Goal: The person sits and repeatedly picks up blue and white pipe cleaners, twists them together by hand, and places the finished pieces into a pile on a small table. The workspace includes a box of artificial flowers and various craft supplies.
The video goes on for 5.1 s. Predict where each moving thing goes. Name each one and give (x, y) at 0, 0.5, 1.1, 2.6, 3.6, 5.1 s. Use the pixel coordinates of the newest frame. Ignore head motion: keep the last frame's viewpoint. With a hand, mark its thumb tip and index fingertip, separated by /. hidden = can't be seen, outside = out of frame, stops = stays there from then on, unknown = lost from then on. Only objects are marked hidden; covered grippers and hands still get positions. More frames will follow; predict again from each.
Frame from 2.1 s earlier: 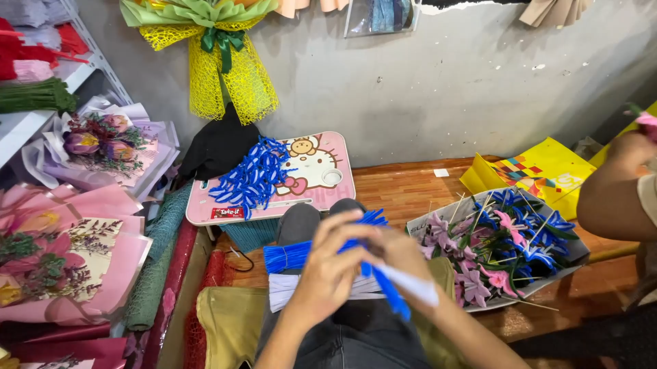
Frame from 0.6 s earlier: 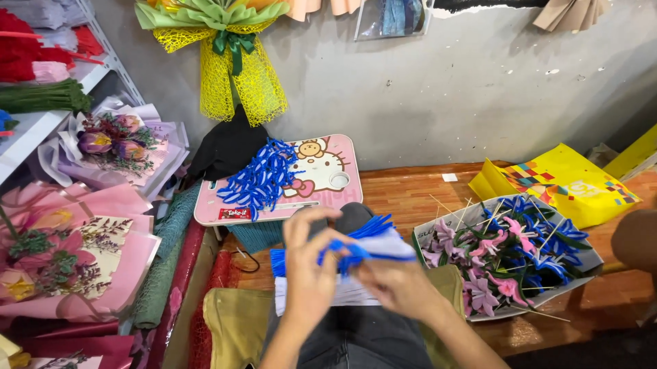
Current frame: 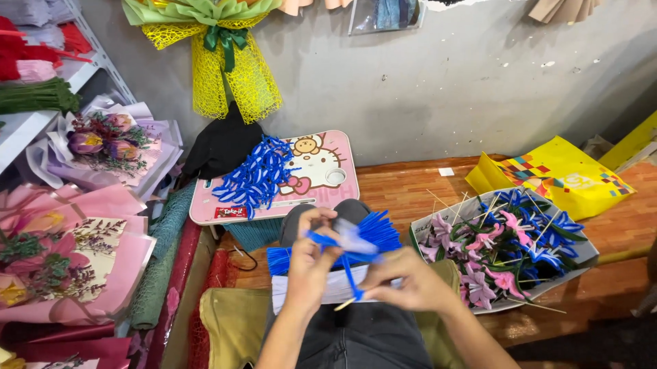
blue and white pipe cleaner bunch: (344, 246) (327, 248) (337, 243) (361, 238) (331, 225) (361, 246)
thin wooden stick: (347, 302) (362, 268) (369, 225) hidden (361, 253) hidden
left hand: (344, 243)/(341, 245) (355, 261)/(343, 251) (363, 248)/(362, 226) (363, 247)/(360, 253) (332, 238)/(331, 234) (360, 264)/(360, 271)
right hand: (364, 297)/(362, 293) (374, 268)/(378, 267) (375, 240)/(382, 247) (371, 259)/(377, 263) (367, 262)/(370, 261) (417, 204)/(426, 202)

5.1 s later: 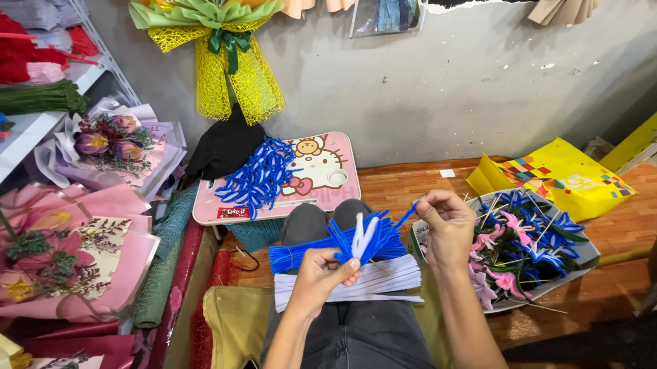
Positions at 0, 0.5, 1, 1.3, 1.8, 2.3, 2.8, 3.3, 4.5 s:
blue and white pipe cleaner bunch: (361, 244) (344, 240) (350, 260) (357, 259) (370, 261) (328, 226) (356, 242) (368, 265) (367, 261)
left hand: (360, 262)/(360, 269) (341, 252)/(338, 255) (356, 264)/(355, 262) (354, 259)/(353, 261) (363, 260)/(359, 265) (327, 234)/(326, 236) (349, 249)/(350, 251) (359, 276)/(364, 295) (367, 269)/(373, 276)
right hand: (416, 203)/(424, 200) (421, 221)/(419, 214) (364, 261)/(358, 254) (367, 249)/(369, 251) (422, 211)/(422, 214) (409, 211)/(406, 194) (362, 241)/(329, 234) (364, 274)/(334, 255) (377, 247)/(351, 225)

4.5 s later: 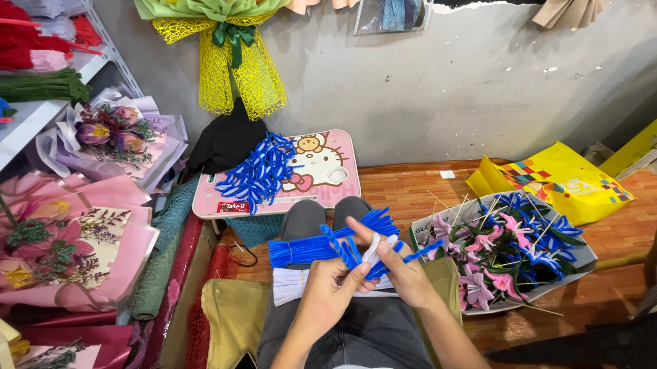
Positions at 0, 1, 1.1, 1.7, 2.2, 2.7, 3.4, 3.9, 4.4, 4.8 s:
blue and white pipe cleaner bunch: (368, 256) (370, 258) (371, 257) (372, 261) (372, 265) (382, 256) stops
left hand: (368, 264)/(373, 271) (371, 265)/(373, 277) (371, 265)/(373, 278) (369, 269)/(372, 282) (366, 279)/(366, 296) (367, 266)/(369, 247) (361, 255)/(368, 256) (356, 256)/(360, 255) (369, 259)/(366, 262) (367, 260)/(374, 257)
right hand: (378, 242)/(352, 220) (394, 232)/(368, 200) (398, 235)/(369, 201) (369, 261)/(338, 252) (360, 267)/(330, 249) (364, 254)/(335, 232) (378, 244)/(347, 218) (374, 243)/(346, 220) (371, 249)/(341, 225) (376, 249)/(349, 223)

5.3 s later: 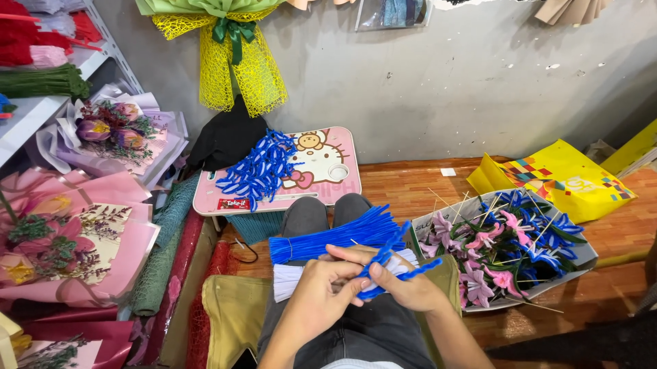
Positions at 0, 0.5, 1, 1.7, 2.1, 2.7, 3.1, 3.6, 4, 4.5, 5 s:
blue and white pipe cleaner bunch: (386, 266) (385, 262) (371, 260) (373, 256) (378, 262) (369, 263) (373, 276) (392, 259) stops
left hand: (371, 279)/(374, 285) (380, 270)/(384, 263) (372, 261)/(372, 247) (368, 258)/(370, 234) (360, 267)/(370, 244) (368, 272)/(365, 286) (366, 288)/(370, 301) (373, 255)/(380, 262) (372, 255)/(382, 256) (372, 257)/(374, 265) (379, 265)/(375, 274)
right hand: (372, 268)/(335, 251) (374, 259)/(335, 237) (386, 253)/(344, 225) (383, 253)/(339, 225) (382, 249)/(357, 209) (375, 261)/(329, 263) (353, 288)/(321, 241) (384, 248)/(348, 220) (383, 253)/(350, 215) (382, 258)/(347, 219) (402, 235)/(356, 216)

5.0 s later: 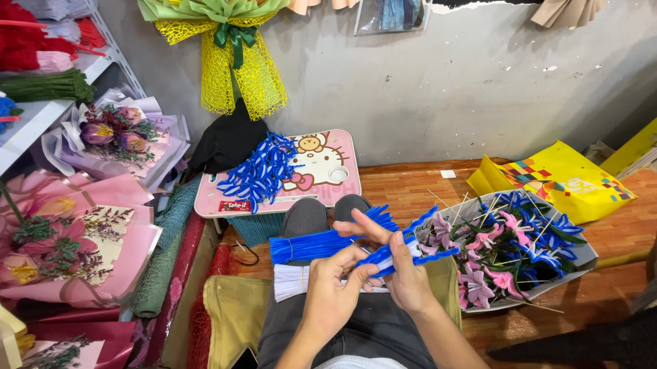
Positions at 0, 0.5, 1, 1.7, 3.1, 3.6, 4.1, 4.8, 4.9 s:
blue and white pipe cleaner bunch: (393, 257) (396, 255) (396, 256) (381, 241) (392, 258) (395, 252) (393, 255) (366, 270) (363, 275)
left hand: (376, 262)/(373, 271) (387, 278)/(369, 265) (361, 271)/(374, 271) (370, 255)/(376, 255) (375, 267)/(377, 285) (380, 274)/(366, 266) (352, 264)/(363, 268) (353, 255)/(353, 267) (352, 260)/(348, 277)
right hand: (399, 233)/(354, 215) (406, 226)/(361, 209) (407, 231)/(362, 212) (386, 251)/(351, 213) (391, 255)/(350, 228) (392, 238)/(349, 240) (390, 243)/(347, 241) (398, 298)/(360, 224) (465, 279)/(401, 214)

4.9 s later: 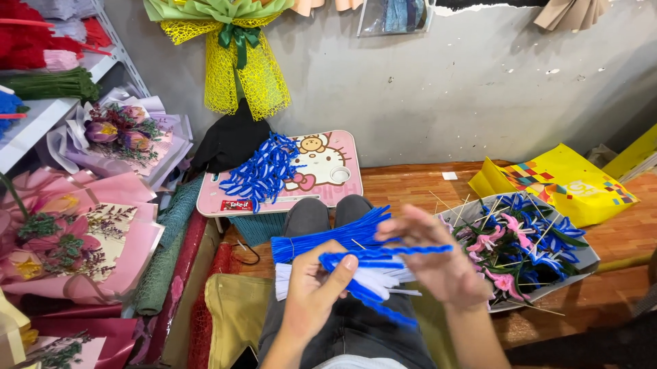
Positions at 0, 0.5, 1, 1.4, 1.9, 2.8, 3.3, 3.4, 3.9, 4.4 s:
blue and white pipe cleaner bunch: (364, 273) (369, 273) (368, 270) (365, 263) (357, 256) (353, 255) (359, 255) stops
left hand: (354, 258)/(350, 275) (368, 264)/(370, 263) (366, 260)/(366, 270) (370, 261)/(363, 246) (361, 252)/(356, 247) (370, 256)/(368, 243) (366, 253)/(344, 275) (367, 255)/(348, 275) (370, 259)/(369, 260) (371, 257)/(361, 271)
right hand: (467, 276)/(403, 213) (391, 263)/(387, 262) (386, 262)/(390, 260) (378, 260)/(384, 259) (369, 265)/(374, 259) (371, 263)/(374, 258) (387, 254)/(381, 246) (387, 250)/(383, 250) (387, 253)/(383, 252) (376, 257)/(382, 257)

